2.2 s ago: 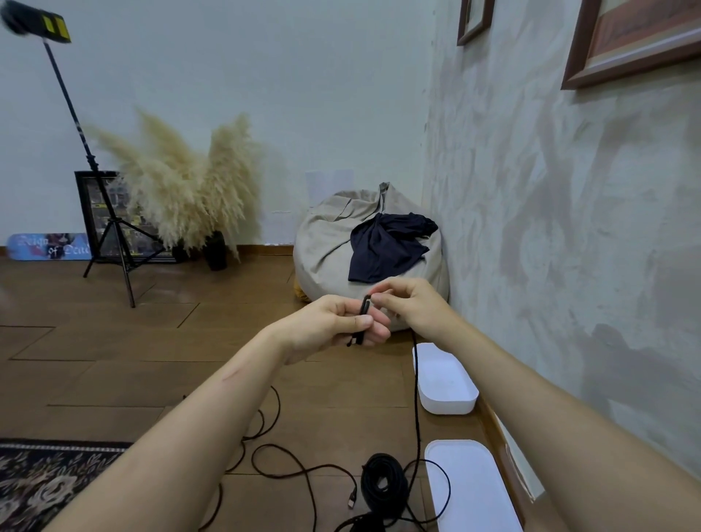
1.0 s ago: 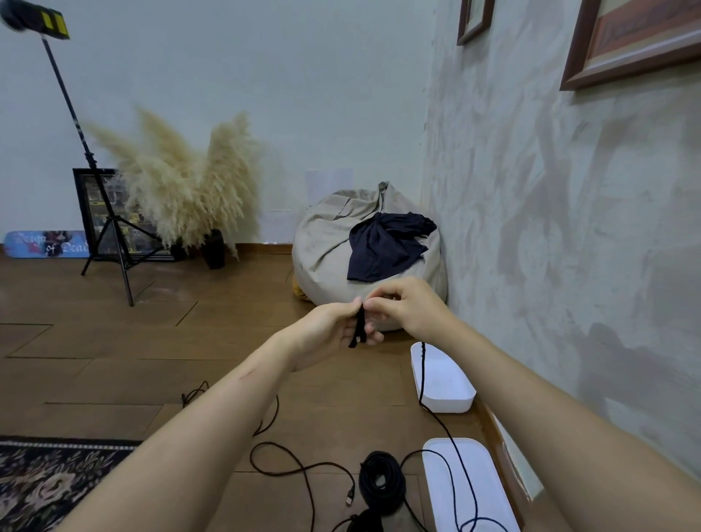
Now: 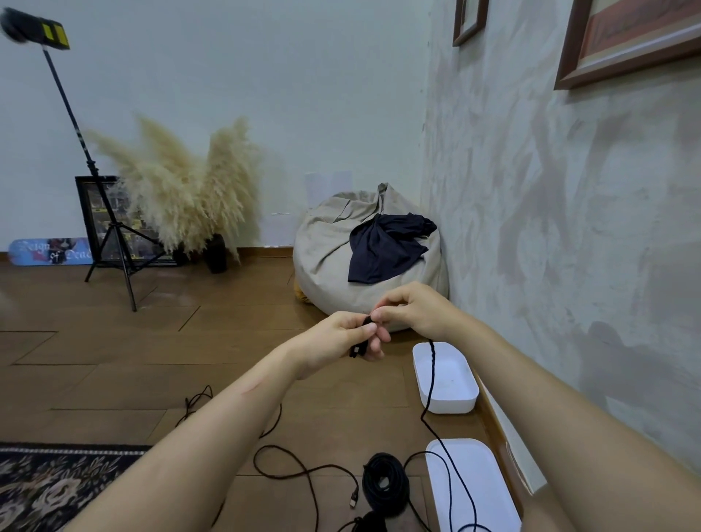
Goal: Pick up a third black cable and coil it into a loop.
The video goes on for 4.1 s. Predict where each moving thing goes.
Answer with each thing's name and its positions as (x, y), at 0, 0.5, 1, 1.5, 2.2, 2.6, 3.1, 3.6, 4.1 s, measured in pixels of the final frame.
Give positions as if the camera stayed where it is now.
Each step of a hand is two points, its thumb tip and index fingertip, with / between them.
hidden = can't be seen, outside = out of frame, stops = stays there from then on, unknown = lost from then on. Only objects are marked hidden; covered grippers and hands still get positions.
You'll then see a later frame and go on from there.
thin black cable: (361, 340) (361, 334) (347, 301) (344, 310) (362, 311) (355, 314) (347, 286) (338, 292) (359, 332)
left hand: (376, 325)/(388, 339) (371, 322)/(383, 334) (351, 285)/(365, 286) (349, 308)/(362, 317) (369, 315)/(382, 323) (363, 319)/(375, 326) (353, 269)/(367, 272) (344, 292)/(357, 294) (368, 308)/(389, 326)
right hand: (374, 311)/(371, 319) (371, 297)/(380, 297) (350, 318)/(338, 329) (355, 309)/(360, 326) (380, 292)/(375, 294) (383, 291)/(380, 294) (346, 313)/(335, 321) (343, 337)/(350, 350) (364, 313)/(374, 326)

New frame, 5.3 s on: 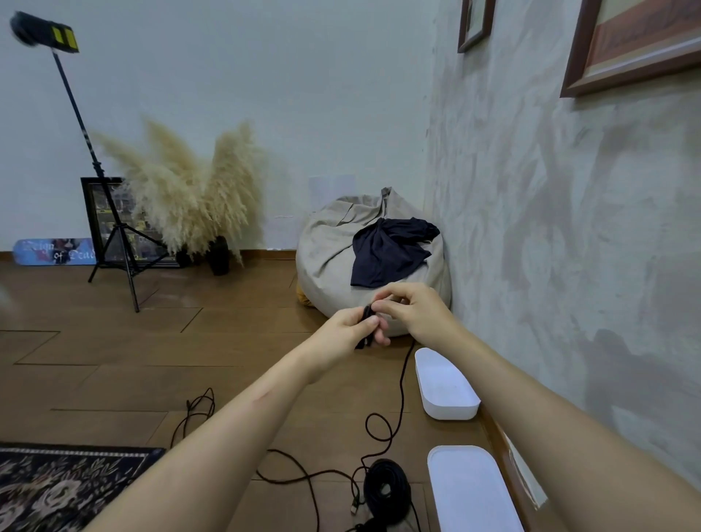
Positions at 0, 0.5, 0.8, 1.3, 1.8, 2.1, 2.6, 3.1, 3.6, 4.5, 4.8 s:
thin black cable: (367, 318) (361, 318) (373, 316) (342, 285) (361, 331) (371, 321) (371, 320) (361, 313) (378, 310) (345, 307) (368, 349)
left hand: (376, 318)/(386, 330) (368, 320)/(383, 333) (379, 319)/(392, 326) (353, 288)/(365, 289) (369, 313)/(381, 327) (381, 322)/(389, 337) (381, 322)/(389, 339) (373, 310)/(388, 310) (386, 318)/(395, 328) (351, 311)/(359, 317) (381, 324)/(389, 343)
right hand: (373, 304)/(370, 308) (368, 296)/(374, 295) (379, 294)/(375, 298) (346, 330)/(336, 342) (370, 309)/(370, 322) (372, 307)/(373, 313) (374, 303)/(363, 316) (363, 297)/(357, 309) (385, 296)/(375, 305) (369, 329)/(368, 342) (381, 316)/(376, 327)

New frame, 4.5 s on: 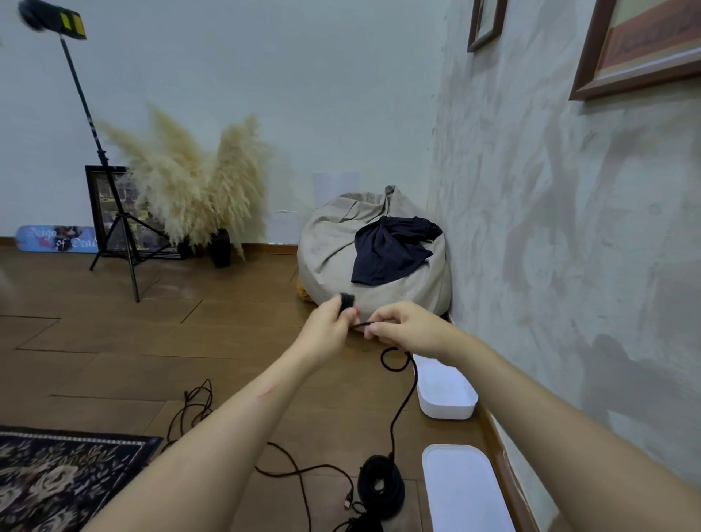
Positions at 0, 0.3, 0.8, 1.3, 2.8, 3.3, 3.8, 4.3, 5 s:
thin black cable: (346, 303) (367, 346) (349, 316) (330, 313) (362, 311) (366, 312) (355, 321) (330, 290) (367, 327)
left hand: (351, 307)/(360, 314) (381, 321)/(388, 341) (344, 315)/(351, 337) (329, 310)/(336, 332) (360, 303)/(373, 323) (378, 305)/(381, 327) (365, 292)/(370, 307) (338, 288)/(348, 296) (384, 331)/(383, 340)
right hand: (369, 326)/(367, 339) (381, 313)/(376, 324) (360, 322)/(361, 323) (362, 321)/(355, 322) (379, 288)/(376, 294) (374, 286)/(371, 292) (364, 294)/(357, 314) (340, 343)/(346, 356) (371, 322)/(380, 331)

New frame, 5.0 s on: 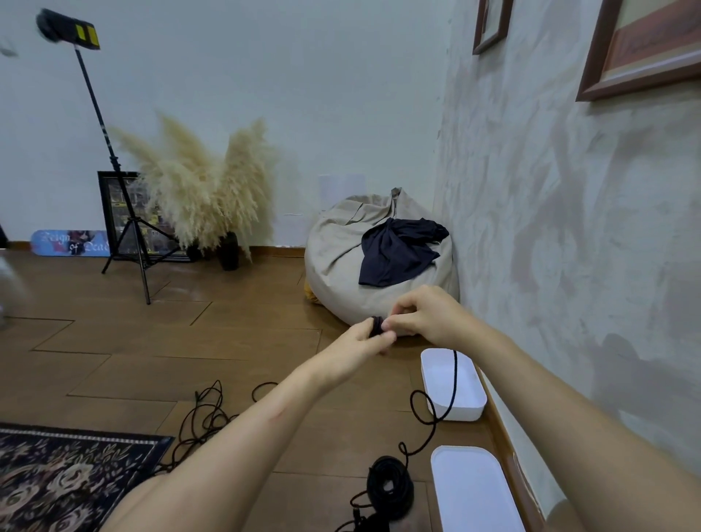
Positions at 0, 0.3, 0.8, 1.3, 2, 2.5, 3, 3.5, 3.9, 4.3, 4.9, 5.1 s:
thin black cable: (377, 327) (373, 319) (377, 310) (377, 307) (340, 280) (359, 305) (374, 315) (353, 307) (308, 294) (304, 299) (293, 298) (288, 296)
left hand: (394, 330)/(393, 340) (382, 319)/(385, 337) (380, 308)/(389, 327) (381, 305)/(391, 322) (347, 278)/(358, 287) (360, 304)/(365, 322) (381, 316)/(387, 328) (361, 304)/(366, 322) (309, 287)/(315, 305) (307, 292)/(311, 313) (297, 291)/(302, 314) (292, 291)/(297, 313)
right hand: (381, 321)/(390, 331) (378, 312)/(380, 321) (383, 300)/(383, 302) (388, 291)/(387, 294) (355, 326)/(351, 340) (371, 316)/(370, 330) (379, 302)/(379, 306) (379, 304)/(379, 308) (383, 319)/(384, 319) (375, 318)/(378, 330) (389, 308)/(380, 312) (386, 299)/(383, 300)

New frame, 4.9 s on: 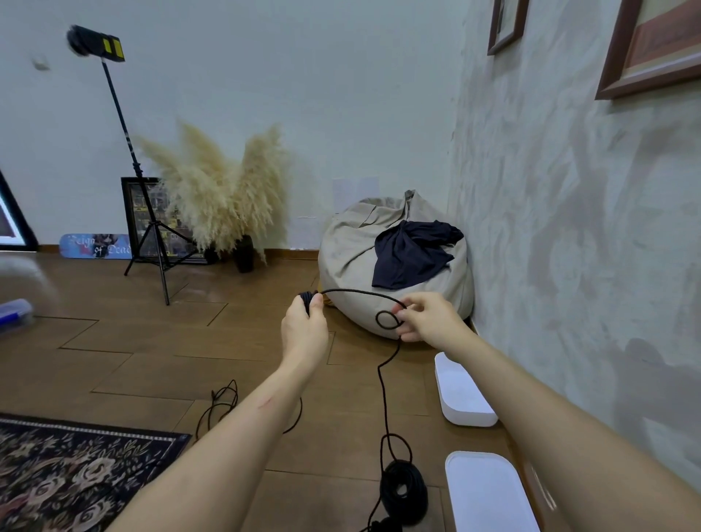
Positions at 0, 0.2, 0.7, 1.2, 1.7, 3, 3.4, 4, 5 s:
thin black cable: (308, 299) (303, 298) (277, 290) (251, 288) (355, 305) (356, 297) (387, 321) (383, 305) (349, 291)
left hand: (311, 293)/(316, 315) (306, 292)/(311, 314) (281, 283)/(289, 302) (255, 279)/(264, 295) (366, 301)/(367, 320) (360, 295)/(366, 310) (399, 321)/(404, 330) (385, 304)/(391, 324) (357, 293)/(358, 307)
right hand: (403, 310)/(394, 314) (400, 301)/(396, 302) (386, 325)/(404, 319) (420, 327)/(413, 320) (381, 282)/(379, 296) (369, 323)/(371, 336) (388, 310)/(403, 311) (398, 293)/(391, 294) (363, 343)/(364, 353)

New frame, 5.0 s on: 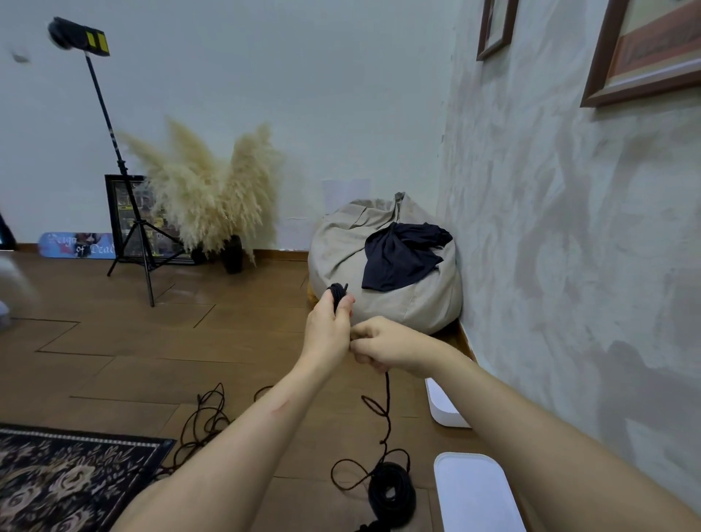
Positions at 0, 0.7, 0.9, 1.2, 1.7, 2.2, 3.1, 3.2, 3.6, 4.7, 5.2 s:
thin black cable: (338, 294) (363, 311) (368, 309) (373, 299) (336, 277) (363, 319) (371, 313) (371, 309) (376, 305) (348, 299) (369, 305)
left hand: (347, 296)/(348, 310) (366, 311)/(374, 331) (375, 308)/(383, 327) (378, 299)/(389, 317) (348, 279)/(357, 279) (372, 317)/(373, 335) (371, 311)/(382, 334) (375, 306)/(385, 327) (379, 301)/(388, 323) (353, 302)/(356, 314) (374, 305)/(381, 325)
right hand: (353, 346)/(354, 356) (379, 300)/(377, 305) (383, 292)/(381, 294) (384, 286)/(380, 290) (346, 333)/(335, 340) (383, 322)/(373, 335) (377, 296)/(381, 302) (381, 294)/(379, 297) (385, 283)/(385, 286) (363, 329)/(363, 342) (378, 299)/(376, 309)

